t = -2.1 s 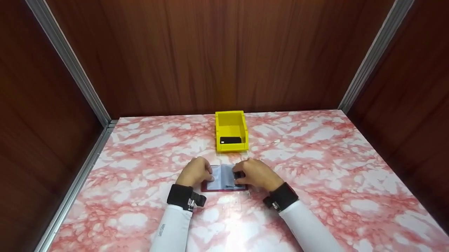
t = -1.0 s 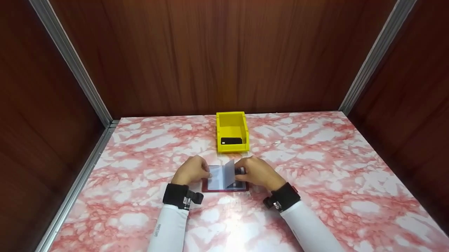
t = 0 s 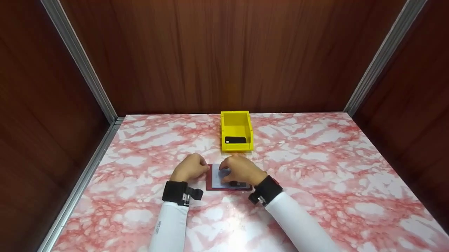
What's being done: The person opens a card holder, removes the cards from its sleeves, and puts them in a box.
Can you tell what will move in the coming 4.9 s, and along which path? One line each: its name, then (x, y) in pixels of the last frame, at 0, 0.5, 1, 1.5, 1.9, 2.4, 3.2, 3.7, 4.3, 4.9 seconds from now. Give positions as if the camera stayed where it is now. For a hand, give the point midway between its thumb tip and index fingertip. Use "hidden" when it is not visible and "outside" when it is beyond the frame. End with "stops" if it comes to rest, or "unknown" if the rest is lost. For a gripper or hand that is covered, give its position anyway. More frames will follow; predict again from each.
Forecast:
left hand: (210, 168) (211, 169) (216, 168) (230, 169) (234, 172) stops
right hand: (224, 174) (224, 178) (237, 170) (245, 176) stops

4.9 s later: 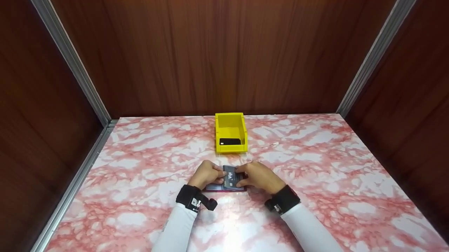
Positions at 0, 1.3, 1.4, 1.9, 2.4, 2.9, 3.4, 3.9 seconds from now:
black VIP card: (232, 176) (226, 176) (226, 176) (226, 176) (226, 176) (225, 175) (222, 174) (220, 173)

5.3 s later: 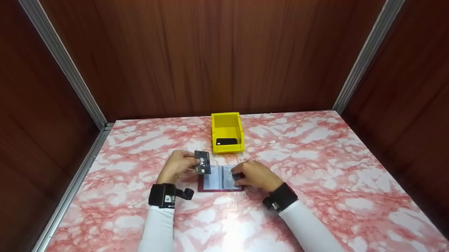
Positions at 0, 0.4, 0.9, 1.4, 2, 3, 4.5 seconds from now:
black VIP card: (202, 162) (196, 154) (217, 132) (228, 131) (231, 139) (226, 140) (226, 140)
left hand: (202, 157) (197, 147) (219, 124) (231, 124) (232, 136) (219, 135) (216, 179)

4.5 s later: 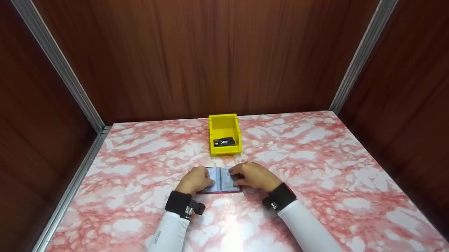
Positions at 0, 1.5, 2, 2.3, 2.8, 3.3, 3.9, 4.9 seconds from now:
left hand: (213, 180) (214, 180) (214, 180) (214, 178) (208, 176) (201, 176) (203, 177) (205, 178)
right hand: (234, 177) (235, 172) (236, 170) (236, 170) (231, 170) (215, 177) (214, 182) (214, 182)

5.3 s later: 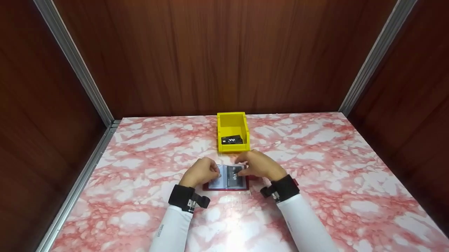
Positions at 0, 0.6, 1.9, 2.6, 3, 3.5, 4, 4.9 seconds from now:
left hand: (221, 173) (229, 173) (230, 174) stops
right hand: (240, 169) (244, 175) (242, 177) stops

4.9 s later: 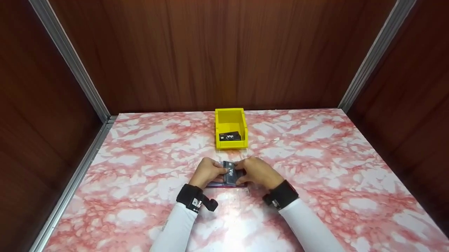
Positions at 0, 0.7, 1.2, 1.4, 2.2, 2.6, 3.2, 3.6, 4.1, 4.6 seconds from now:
black VIP card: (231, 172) (229, 172) (229, 172) (229, 172) (229, 172) (228, 172) (228, 172) (227, 171) (226, 170) (221, 168)

